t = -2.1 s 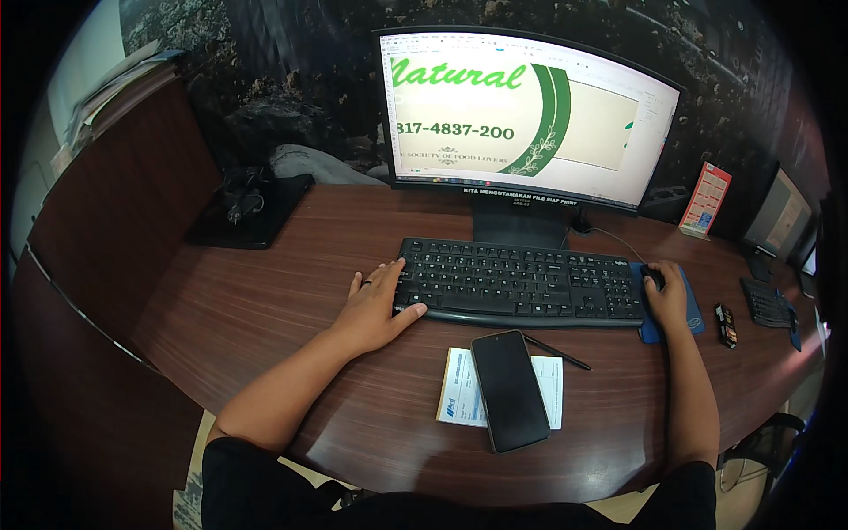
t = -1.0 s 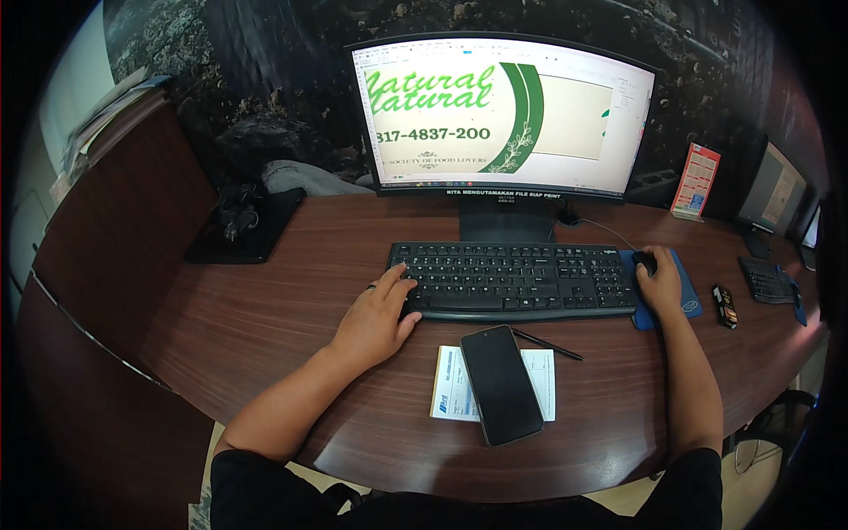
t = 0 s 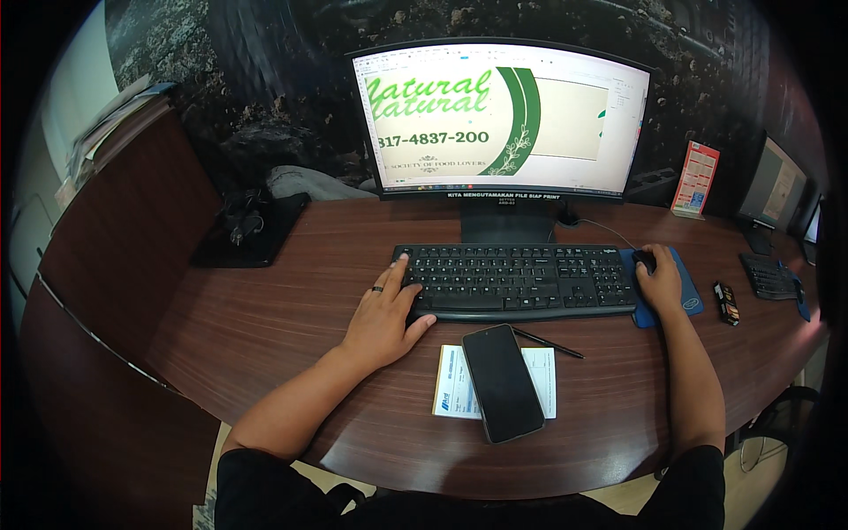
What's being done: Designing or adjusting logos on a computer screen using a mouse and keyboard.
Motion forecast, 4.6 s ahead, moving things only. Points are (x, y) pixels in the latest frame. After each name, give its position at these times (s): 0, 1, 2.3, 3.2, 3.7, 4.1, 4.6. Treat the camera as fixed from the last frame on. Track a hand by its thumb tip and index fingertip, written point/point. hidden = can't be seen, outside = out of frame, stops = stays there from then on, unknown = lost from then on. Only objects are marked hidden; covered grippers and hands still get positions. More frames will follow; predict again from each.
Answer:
left hand: (430, 324)/(415, 281) (421, 316)/(386, 259) (423, 315)/(393, 262) unknown

